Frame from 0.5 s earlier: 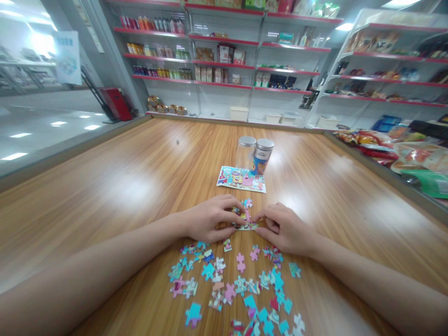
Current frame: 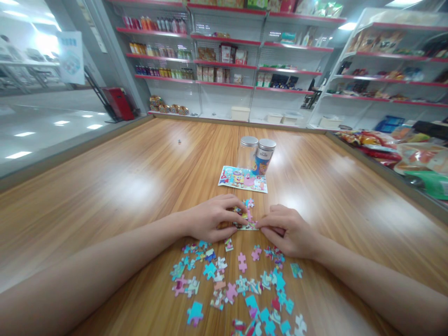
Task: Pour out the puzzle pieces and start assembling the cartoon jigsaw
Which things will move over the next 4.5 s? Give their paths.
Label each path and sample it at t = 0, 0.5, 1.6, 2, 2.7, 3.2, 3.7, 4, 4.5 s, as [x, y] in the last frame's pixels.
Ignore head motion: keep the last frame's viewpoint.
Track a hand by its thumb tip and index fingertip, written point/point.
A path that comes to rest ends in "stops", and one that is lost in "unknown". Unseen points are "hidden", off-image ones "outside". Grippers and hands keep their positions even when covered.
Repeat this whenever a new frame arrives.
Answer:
left hand: [235, 230]/[251, 228] [233, 229]/[252, 228] [215, 221]/[212, 225] [214, 221]/[212, 225] [222, 221]/[214, 230] [226, 225]/[230, 232] [221, 213]/[224, 226] [189, 272]/[175, 254] [198, 290]/[193, 273]
right hand: [264, 228]/[257, 230] [267, 228]/[256, 225] [266, 252]/[269, 255] [265, 269]/[247, 270] [273, 295]/[254, 298] [272, 271]/[289, 269] [265, 259]/[268, 261] [268, 255]/[272, 259] [267, 254]/[273, 259]

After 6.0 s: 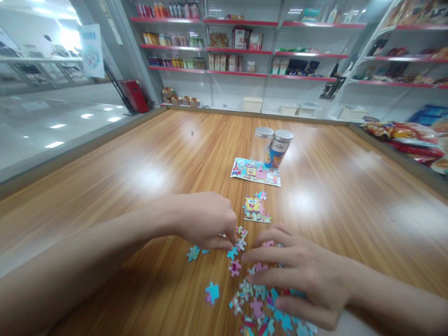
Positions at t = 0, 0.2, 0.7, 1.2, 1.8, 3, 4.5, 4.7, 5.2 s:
pink and magenta patterned puzzle piece: [235, 268] [236, 267] [253, 244] [258, 239] [265, 236] [272, 227] [267, 204] stops
plain pink puzzle piece: [258, 268] [259, 270] [262, 277] stops
small pink puzzle piece: [268, 245] [268, 245] [266, 247] [259, 262] stops
left hand: [228, 248]/[227, 249] [229, 252]/[228, 252] [237, 253]/[240, 255] [240, 244]/[237, 246] [244, 220]/[234, 223] [246, 218]/[255, 217] [250, 222]/[260, 219] [250, 223]/[265, 215] [251, 223]/[270, 211]
right hand: [278, 312]/[253, 289] [282, 335]/[247, 290] [280, 257]/[270, 260] [276, 249]/[264, 248] [277, 239]/[273, 243] [277, 231]/[276, 226] [270, 209]/[270, 207] [271, 209]/[270, 207] [274, 209]/[270, 211]

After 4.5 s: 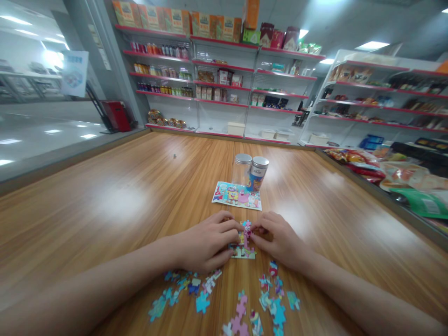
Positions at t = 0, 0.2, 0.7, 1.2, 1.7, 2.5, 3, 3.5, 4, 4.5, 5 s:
white multicolored edge puzzle piece: hidden hidden hidden [217, 276] [217, 276] [217, 276] [217, 276] [237, 276] stops
left hand: [232, 254]/[242, 248] [232, 254]/[248, 244] [232, 255]/[251, 239] [230, 243]/[244, 223] [221, 263]/[244, 225] [215, 269]/[243, 227] [218, 265]/[243, 230] [212, 280]/[244, 230] [208, 298]/[244, 228] stops
right hand: [253, 235]/[252, 234] [253, 236]/[252, 234] [256, 235]/[252, 238] [260, 236]/[256, 240] [256, 274]/[239, 266] [259, 247]/[249, 248] [257, 258]/[245, 258] [258, 289]/[243, 286] [266, 299]/[250, 295] [263, 310]/[245, 304] outside/[249, 332]

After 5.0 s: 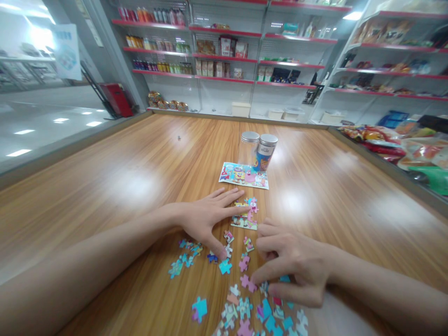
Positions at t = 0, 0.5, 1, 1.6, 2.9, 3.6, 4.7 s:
plain pink puzzle piece: [249, 283] [249, 281] [252, 277] [250, 276] [253, 248] [255, 247] [257, 217]
white multicolored edge puzzle piece: [249, 245] [249, 245] [249, 245] [249, 245] [249, 236] [242, 231] [242, 231]
left hand: [219, 262]/[252, 206] [221, 260]/[252, 206] [228, 254]/[253, 204] [238, 257]/[254, 202] [247, 232]/[253, 200] [236, 227]/[253, 201] [236, 224]/[253, 201]
right hand: [273, 296]/[257, 288] [273, 285]/[257, 280] [273, 288]/[260, 284] [273, 289]/[261, 287] [260, 253]/[253, 248] [260, 254]/[255, 247] [255, 224]/[260, 218]

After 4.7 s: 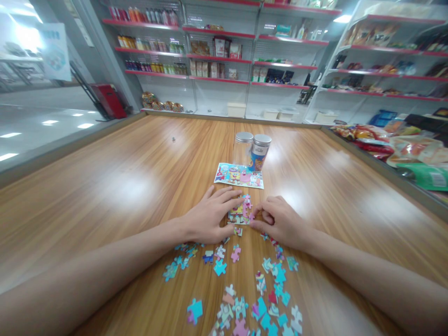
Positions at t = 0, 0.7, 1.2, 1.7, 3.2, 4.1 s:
plain pink puzzle piece: [252, 217] [256, 216] [259, 211] [259, 209] [252, 214] [253, 214]
left hand: [232, 224]/[248, 201] [234, 219]/[247, 218] [233, 222]/[247, 220] [223, 200]/[235, 188] [237, 233]/[253, 223] [235, 232]/[254, 223]
right hand: [250, 224]/[256, 218] [254, 222]/[259, 216] [257, 214]/[263, 214] [259, 211]/[260, 210] [255, 211]/[253, 209] [257, 213]/[250, 208]

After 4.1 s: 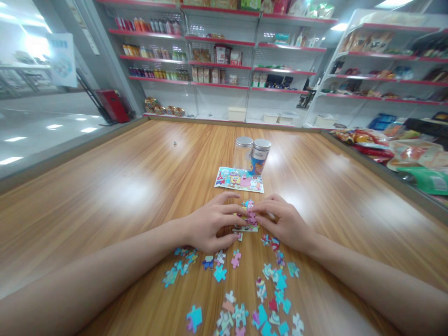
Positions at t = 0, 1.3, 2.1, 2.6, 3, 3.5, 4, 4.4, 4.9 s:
right hand: [257, 217]/[250, 212] [265, 218]/[253, 222] [265, 215]/[254, 221] [266, 222]/[249, 222] [264, 220]/[250, 223] [265, 217]/[253, 218] [267, 217]/[253, 215] [262, 219]/[251, 207] [253, 230]/[250, 207]

